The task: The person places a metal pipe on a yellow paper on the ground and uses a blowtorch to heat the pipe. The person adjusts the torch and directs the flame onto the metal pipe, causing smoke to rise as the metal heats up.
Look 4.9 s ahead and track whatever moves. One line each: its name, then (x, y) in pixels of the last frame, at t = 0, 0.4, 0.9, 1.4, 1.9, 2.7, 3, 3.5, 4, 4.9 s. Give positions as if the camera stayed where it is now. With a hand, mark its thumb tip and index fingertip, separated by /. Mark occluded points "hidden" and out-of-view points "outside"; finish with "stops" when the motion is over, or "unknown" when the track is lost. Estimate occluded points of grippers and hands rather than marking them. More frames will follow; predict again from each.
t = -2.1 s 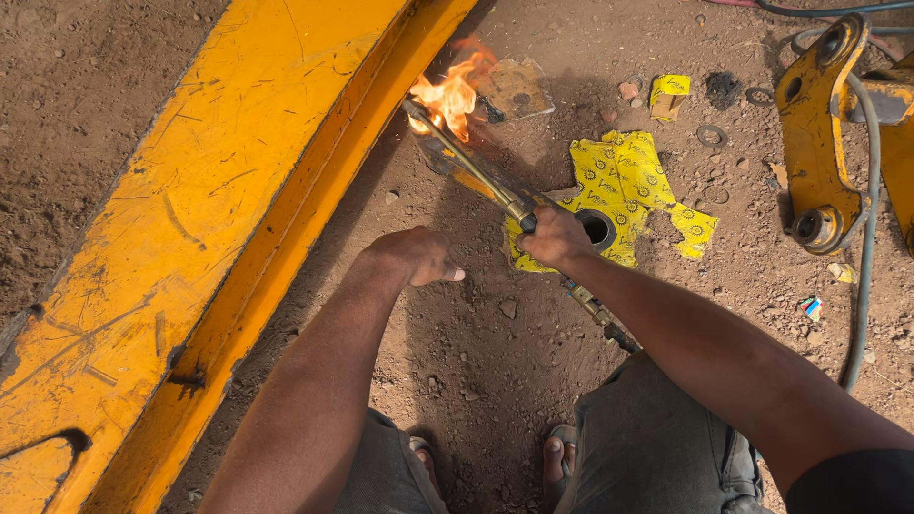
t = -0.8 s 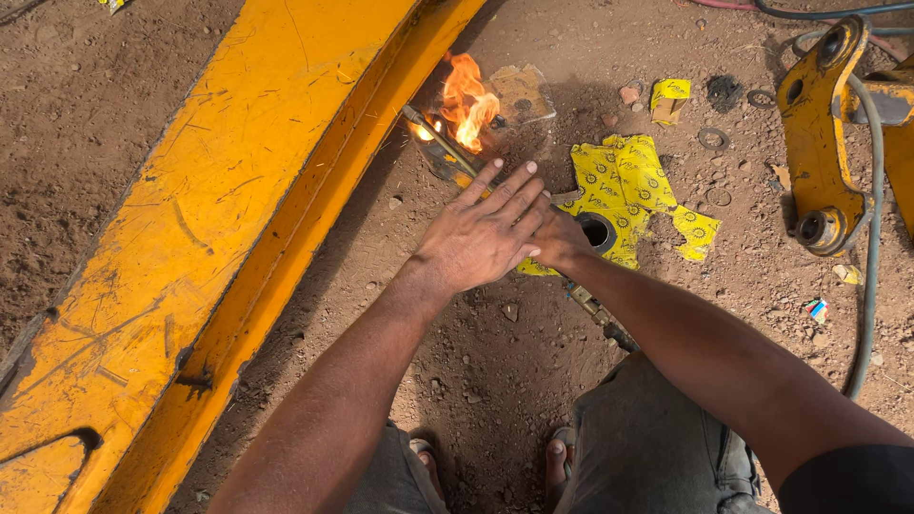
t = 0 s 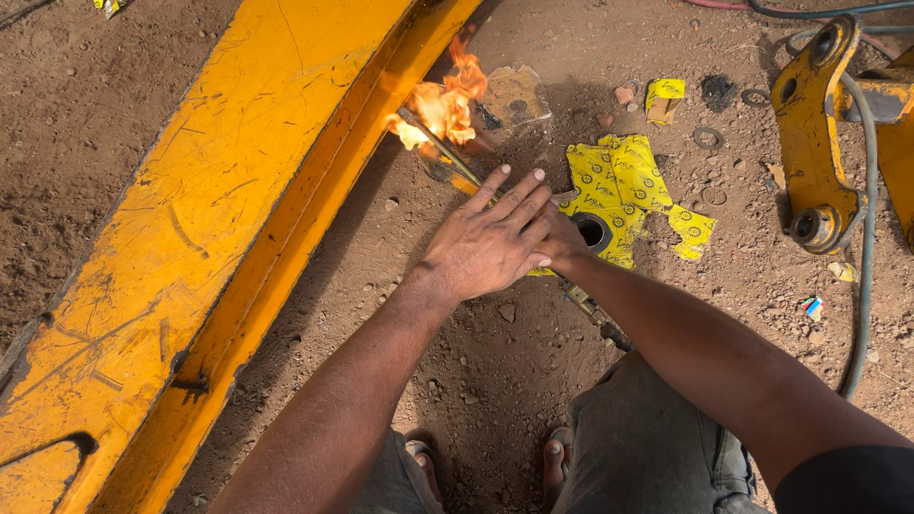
left hand: (546, 260)/(541, 215) (548, 259)/(541, 214) (550, 261)/(542, 214) (550, 262)/(541, 215) (550, 262)/(540, 216) (551, 262)/(542, 213) (553, 263)/(545, 213) (552, 263)/(542, 217) (553, 262)/(544, 214) (521, 218)/(512, 147)
right hand: (502, 235)/(521, 220) (503, 236)/(520, 214) (504, 233)/(520, 218) (503, 232)/(522, 212) (503, 233)/(520, 215) (503, 236)/(520, 212) (501, 239)/(519, 214) (501, 239)/(520, 214) (501, 242)/(522, 214) (516, 245)/(538, 230)

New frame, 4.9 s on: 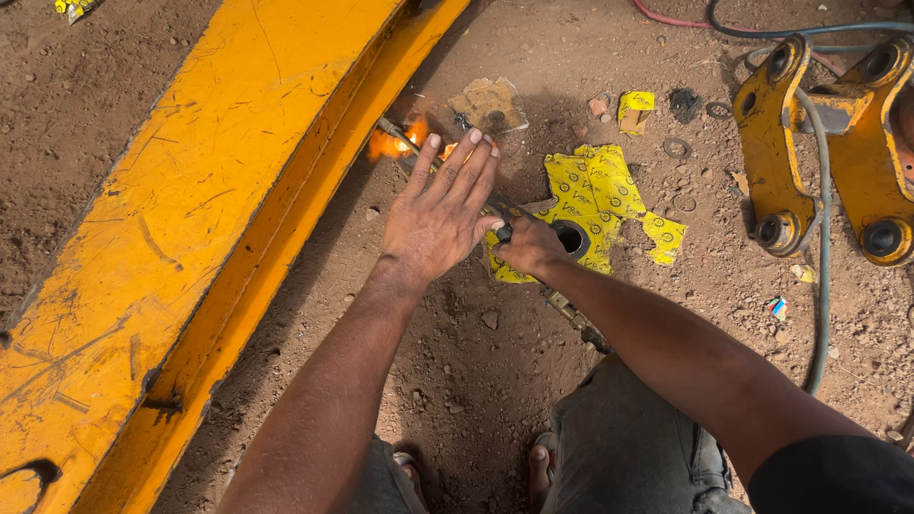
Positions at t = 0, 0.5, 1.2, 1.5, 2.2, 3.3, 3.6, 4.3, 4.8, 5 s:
brass gas cutting torch: (494, 220) (497, 221) (558, 178) (567, 173) (552, 181) (503, 217) (503, 219) (473, 226) (494, 222) (479, 225)
left hand: (503, 223)/(494, 153) (514, 208)/(499, 125) (534, 315)/(508, 299) (525, 314)/(518, 295) (496, 340)/(513, 299) (510, 331)/(540, 280) (511, 321)/(536, 278) (496, 332)/(527, 278) (515, 317)/(532, 282) (507, 323)/(528, 275)
right hand: (494, 251)/(515, 236) (496, 251)/(516, 229) (550, 209)/(569, 204) (558, 205)/(579, 201) (579, 210)/(599, 202) (551, 232)/(560, 244) (555, 217)/(557, 228) (505, 227)/(514, 241) (535, 226)/(542, 239) (511, 227)/(519, 244)

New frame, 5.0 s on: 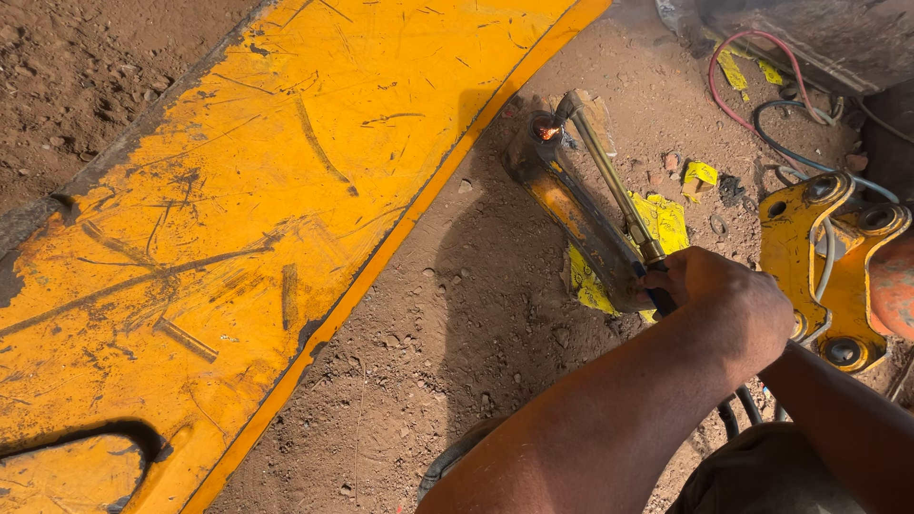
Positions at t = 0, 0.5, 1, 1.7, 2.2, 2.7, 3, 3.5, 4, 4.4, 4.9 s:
left hand: (724, 371)/(728, 324) (713, 374)/(724, 323) (682, 356)/(691, 315) (683, 350)/(687, 305) (684, 352)/(688, 309) (685, 351)/(689, 309) (690, 358)/(702, 309) (683, 357)/(691, 309) (689, 356)/(696, 309) stops
right hand: (677, 263)/(669, 280) (677, 259)/(667, 272) (673, 256)/(665, 261) (668, 254)/(664, 260) (666, 251)/(660, 258) (665, 252)/(662, 257) (664, 250)/(661, 257) (662, 250)/(658, 254) stops

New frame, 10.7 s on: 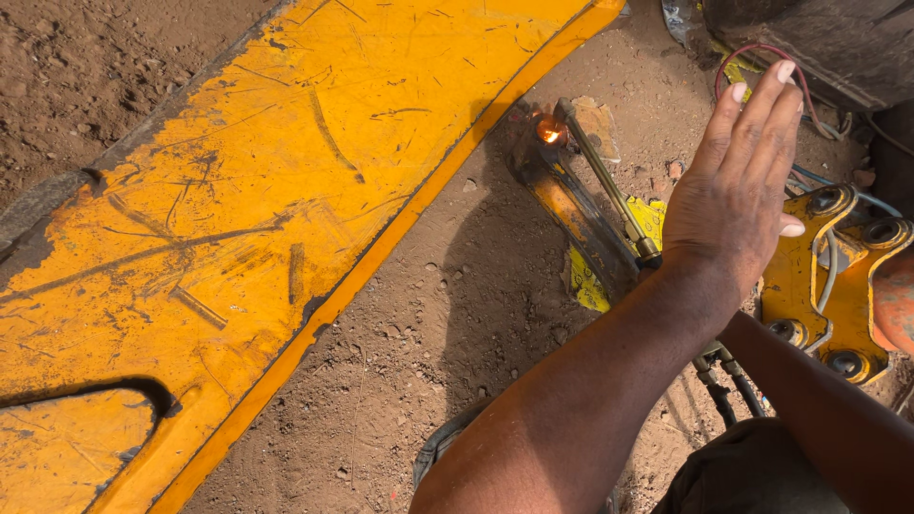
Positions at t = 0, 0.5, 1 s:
left hand: (802, 220)/(790, 100) (796, 219)/(786, 101) (810, 227)/(817, 105)

